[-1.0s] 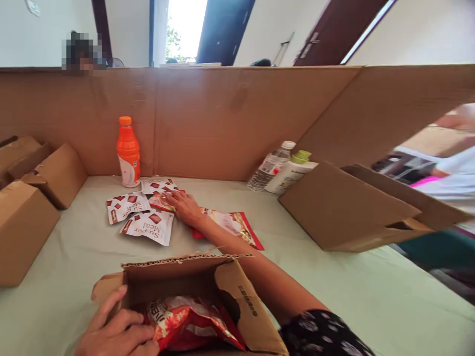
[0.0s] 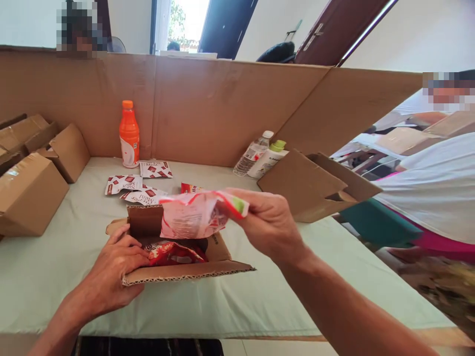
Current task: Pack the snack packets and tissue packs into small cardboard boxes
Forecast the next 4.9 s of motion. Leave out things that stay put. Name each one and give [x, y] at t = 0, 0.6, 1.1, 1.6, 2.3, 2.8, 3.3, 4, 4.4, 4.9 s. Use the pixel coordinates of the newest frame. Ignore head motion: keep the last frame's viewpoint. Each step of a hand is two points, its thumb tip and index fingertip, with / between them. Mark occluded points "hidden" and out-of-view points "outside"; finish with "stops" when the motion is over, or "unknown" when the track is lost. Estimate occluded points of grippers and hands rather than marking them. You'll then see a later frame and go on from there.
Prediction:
small cardboard box with notched flaps: [177, 249] [172, 247] [173, 248] [177, 247] [174, 252] [174, 248] [171, 242] [176, 242] [176, 235] [176, 236]
pink snack packet: [197, 215] [164, 237] [161, 243] [164, 245] [160, 242] [158, 240] [159, 235] [161, 235] [165, 232] [165, 233]
left hand: [137, 276]/[156, 272] [135, 271]/[152, 245] [133, 273]/[157, 243] [136, 273]/[158, 243] [140, 279]/[156, 265] [146, 278]/[159, 262] [152, 250]/[157, 253] [147, 250]/[155, 253] [150, 244]/[155, 250] [148, 245]/[154, 252]
right hand: [217, 201]/[206, 213] [183, 227]/[179, 238] [173, 243]/[167, 249] [171, 251]/[159, 250] [160, 252]/[145, 259] [161, 214]/[154, 218] [171, 173]/[166, 176] [164, 211]/[147, 190] [149, 221]/[140, 200] [157, 201]/[150, 201]

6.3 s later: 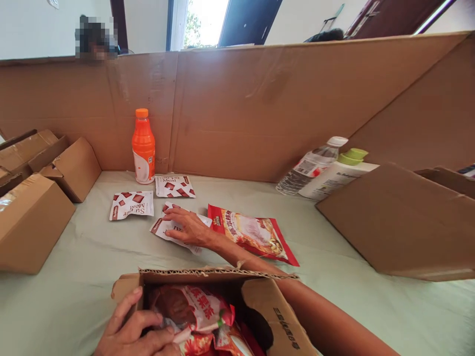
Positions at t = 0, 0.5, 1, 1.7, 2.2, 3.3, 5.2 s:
small cardboard box with notched flaps: hidden hidden [214, 328] [220, 338] outside [223, 346] [191, 301]
pink snack packet: hidden hidden [194, 309] [196, 308] [196, 313] [199, 318] [177, 293]
white Super Meal packet: [131, 205] [131, 205] [131, 205] [138, 203] [182, 232] [170, 225] [192, 222]
white Super Meal packet: [177, 229] [187, 222] [178, 230] [172, 270] stops
right hand: [167, 233]/[159, 220] [146, 226]/[138, 215] [172, 219]/[164, 220] [150, 217]/[143, 209] [200, 227]/[196, 231] [180, 234]/[173, 233] [229, 307]/[227, 275]

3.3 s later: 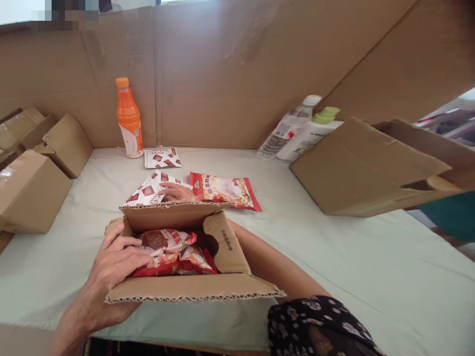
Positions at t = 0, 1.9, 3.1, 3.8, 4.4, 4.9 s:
small cardboard box with notched flaps: [182, 253] [169, 239] [153, 261] [154, 270] [142, 266] [150, 264]
pink snack packet: [167, 240] [159, 235] [143, 253] [143, 260] [133, 258] [138, 252]
white Super Meal packet: [154, 189] [172, 184] stops
right hand: [164, 196]/[158, 196] [195, 238]/[197, 220] [185, 253]/[188, 231] [185, 263]/[185, 243] [180, 264]/[179, 244] [185, 260]/[184, 239]

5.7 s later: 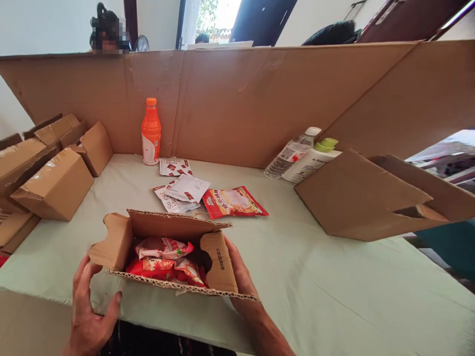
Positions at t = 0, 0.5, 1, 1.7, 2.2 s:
small cardboard box with notched flaps: [171, 257] [176, 260] [104, 186] [106, 158] [110, 154]
pink snack packet: [163, 248] [164, 249] [116, 164] [108, 156] hidden
left hand: [113, 288]/[90, 263] [137, 284]/[131, 267] [105, 205]/[87, 195] [116, 185]/[104, 173] [116, 170]/[108, 158]
right hand: [218, 265]/[214, 233] [209, 284]/[206, 245] [132, 204]/[134, 186] [129, 217]/[123, 211] [130, 218]/[123, 212]

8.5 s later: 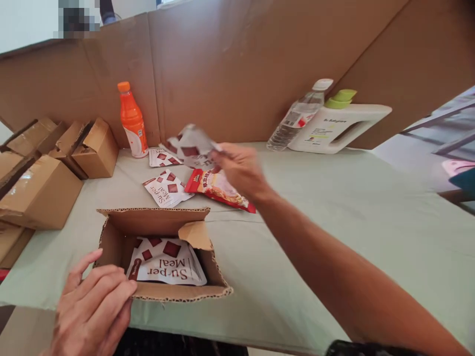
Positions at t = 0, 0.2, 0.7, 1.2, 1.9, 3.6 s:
plain small cardboard box: [160, 254] [158, 256] [162, 278] [156, 278] [157, 278] [162, 271]
white Super Meal packet: [165, 262] [165, 262] [165, 262] [164, 264] [164, 266] [165, 275]
white Super Meal packet: [194, 148] [256, 105] [211, 188] stops
left hand: [121, 285]/[135, 289] [123, 290]/[138, 294] [122, 325]/[138, 328] [123, 323]/[138, 326] [122, 325]/[137, 326] [122, 304]/[139, 309]
right hand: [211, 154]/[203, 162] [273, 135]/[270, 146] [199, 231]/[188, 231] unknown

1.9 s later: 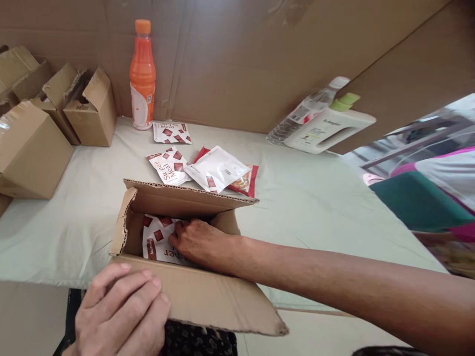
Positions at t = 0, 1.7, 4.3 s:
plain small cardboard box: [186, 252] [194, 245] [198, 242]
white Super Meal packet: [165, 241] [173, 250] [204, 258]
white Super Meal packet: [217, 170] [217, 170] [204, 252]
left hand: [151, 301]/[168, 301] [152, 280]/[174, 284] [163, 271]/[177, 272]
right hand: [184, 244]/[178, 245] [225, 259]/[186, 253] [284, 259]/[247, 264]

